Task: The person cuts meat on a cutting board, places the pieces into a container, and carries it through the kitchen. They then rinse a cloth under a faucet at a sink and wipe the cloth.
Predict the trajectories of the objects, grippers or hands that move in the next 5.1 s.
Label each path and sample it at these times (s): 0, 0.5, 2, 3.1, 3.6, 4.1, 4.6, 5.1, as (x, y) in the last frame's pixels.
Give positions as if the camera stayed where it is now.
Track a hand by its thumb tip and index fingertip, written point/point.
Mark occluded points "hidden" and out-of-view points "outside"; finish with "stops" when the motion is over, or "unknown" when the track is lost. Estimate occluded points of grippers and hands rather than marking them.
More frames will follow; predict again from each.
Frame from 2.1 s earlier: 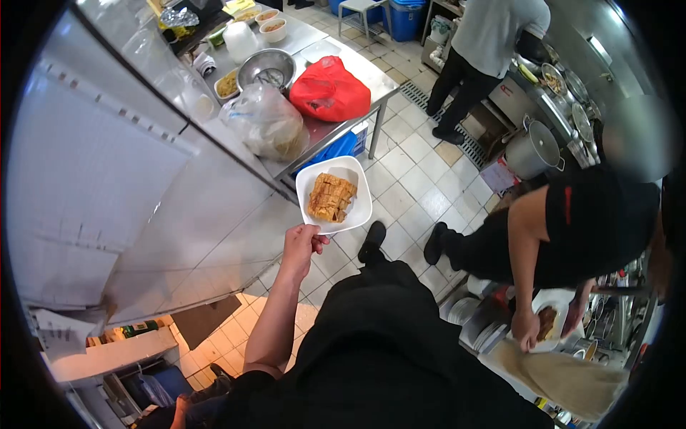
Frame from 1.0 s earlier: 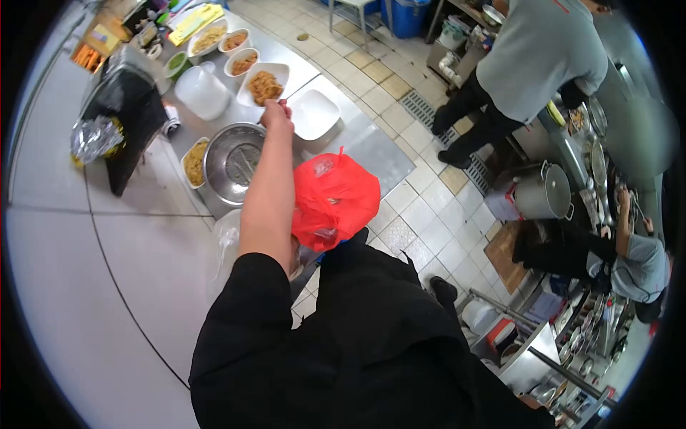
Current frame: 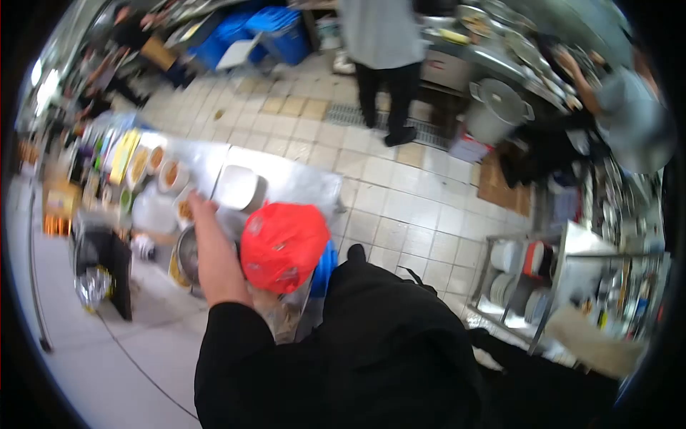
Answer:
cream towel: (590, 343) (590, 343) (625, 355) hidden hidden (627, 358) (608, 345) (577, 313)
left hand: (194, 186)/(198, 192) (412, 135)/(390, 113) (618, 362)/(630, 351) (617, 364)/(620, 361) (612, 363)/(616, 360) (605, 362)/(609, 359) (612, 341)/(604, 350) (550, 332)/(547, 331)
right hand: (442, 319)/(444, 319) (440, 353)/(439, 352) (489, 416)/(486, 415) (495, 369)/(490, 372) (510, 354)/(507, 354) (516, 363)/(513, 363) (515, 375)/(513, 376) (504, 405)/(503, 404)

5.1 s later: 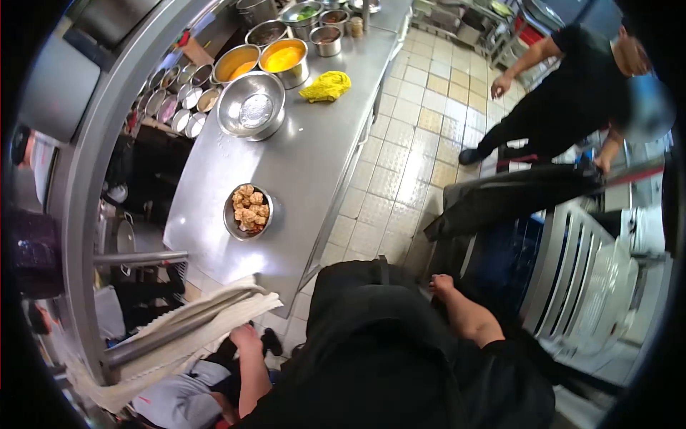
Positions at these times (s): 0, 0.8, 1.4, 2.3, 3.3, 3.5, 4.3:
yellow cloth: (326, 87) (330, 78) (315, 127) outside (559, 32) (573, 43) (621, 87)
left hand: (233, 318)/(238, 313) (341, 94)/(340, 80) (330, 127)/(310, 118) outside (555, 26)/(555, 30) (568, 38)/(568, 42) (612, 84)/(609, 83)
right hand: (432, 277)/(430, 277) (463, 159)/(461, 161) (479, 124)/(477, 126) (507, 68)/(505, 72) (563, 42)/(561, 42) (579, 53)/(577, 53) (622, 89)/(621, 89)

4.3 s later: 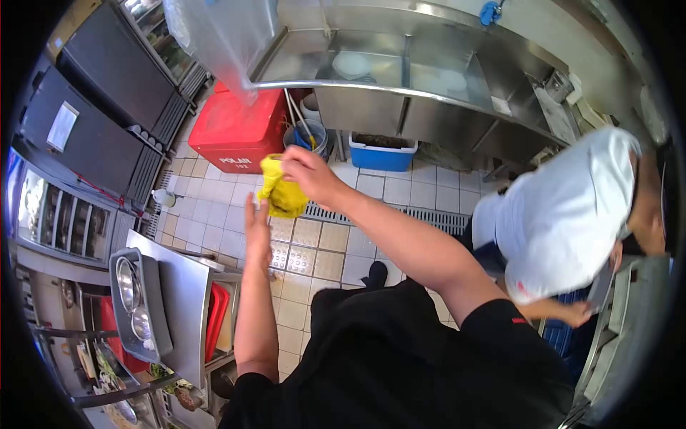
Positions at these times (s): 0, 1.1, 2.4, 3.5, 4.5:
yellow cloth: (282, 188) (270, 116) (269, 87) (267, 95) (264, 114)
metal spray nozzle on flexible hose: hidden hidden outside outside (279, 24)
left hand: (264, 202)/(253, 193) (251, 119)/(252, 119) (255, 77)/(254, 84) (245, 89)/(250, 94) (249, 105)/(254, 108)
right hand: (282, 167)/(281, 172) (350, 70)/(351, 72) (291, 35)/(290, 32) outside outside/(290, 1)

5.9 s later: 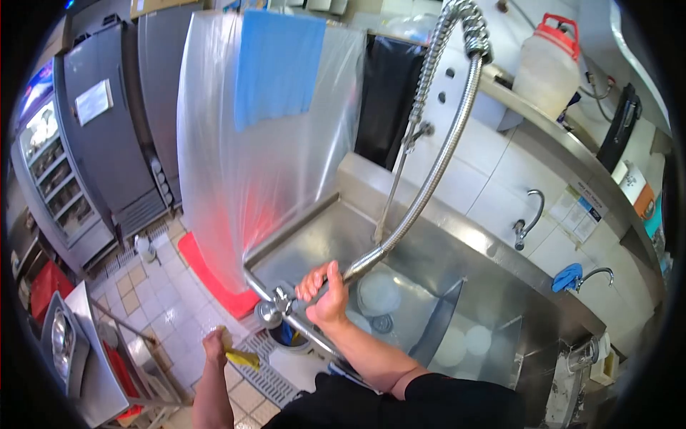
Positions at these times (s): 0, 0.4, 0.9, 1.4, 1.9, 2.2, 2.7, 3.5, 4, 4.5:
yellow cloth: (242, 358) (237, 346) (241, 348) (235, 357) (236, 350) (240, 347) (237, 344) (233, 338) (234, 336) (236, 342)
left hand: (220, 328)/(225, 331) (218, 325)/(224, 327) (222, 325)/(226, 324) (221, 327)/(226, 331) (225, 323)/(230, 328) (228, 322)/(231, 326) (228, 321)/(228, 323) (222, 315)/(225, 318) stops
right hand: (337, 263)/(319, 283) (333, 262)/(316, 284) (331, 266)/(314, 287) (330, 257)/(312, 278) (338, 260)/(316, 280) (338, 261)/(316, 282) (336, 263)/(316, 284) (313, 267)/(314, 283) stops

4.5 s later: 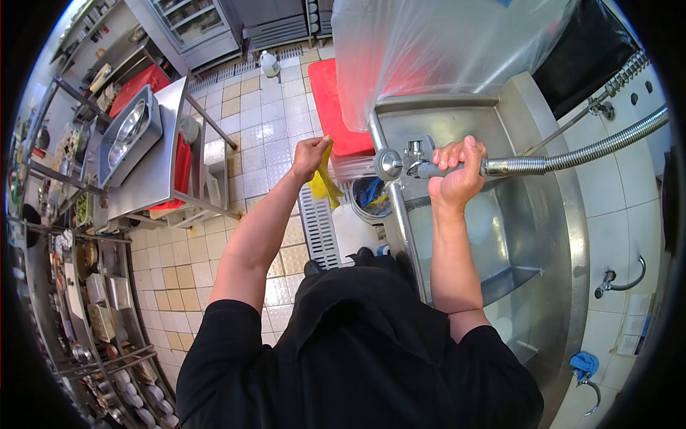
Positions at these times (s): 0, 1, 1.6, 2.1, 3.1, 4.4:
yellow cloth: (324, 175) (321, 166) (318, 170) (312, 174) (317, 165) (350, 151)
metal spray nozzle on flexible hose: (415, 165) (413, 160) (418, 155) (423, 150) (401, 133) (433, 118)
left hand: (328, 138)/(330, 143) (328, 132)/(329, 136) (318, 131)/(319, 135) (315, 130)/(315, 133) (309, 118)/(313, 121) (341, 100)/(345, 102)

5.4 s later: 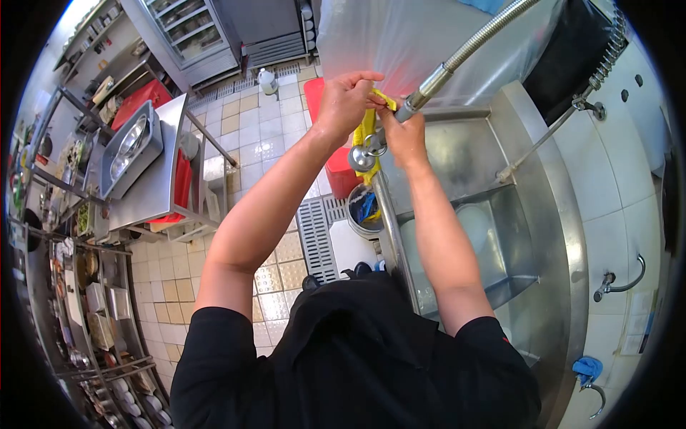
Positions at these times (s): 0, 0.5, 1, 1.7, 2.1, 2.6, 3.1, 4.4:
yellow cloth: (367, 131) (351, 139) (330, 143) (303, 161) (313, 159) (302, 161) (297, 167) (305, 149)
metal spray nozzle on flexible hose: (377, 140) (377, 138) (399, 126) (376, 128) (369, 129) (372, 132) (377, 125) (375, 135)
left hand: (367, 82)/(379, 79) (354, 101)/(355, 92) (324, 105)/(323, 108) (301, 128)/(306, 130) (299, 128)/(303, 129) (300, 127)/(302, 129) (298, 129)/(298, 130) (302, 125)/(303, 123)
right hand: (379, 107)/(376, 105) (384, 106)/(381, 105) (425, 85)/(438, 77) (449, 92)/(427, 100) (446, 93)/(423, 103) (448, 99)/(426, 109) (454, 98)/(431, 109) (454, 106)/(431, 116)

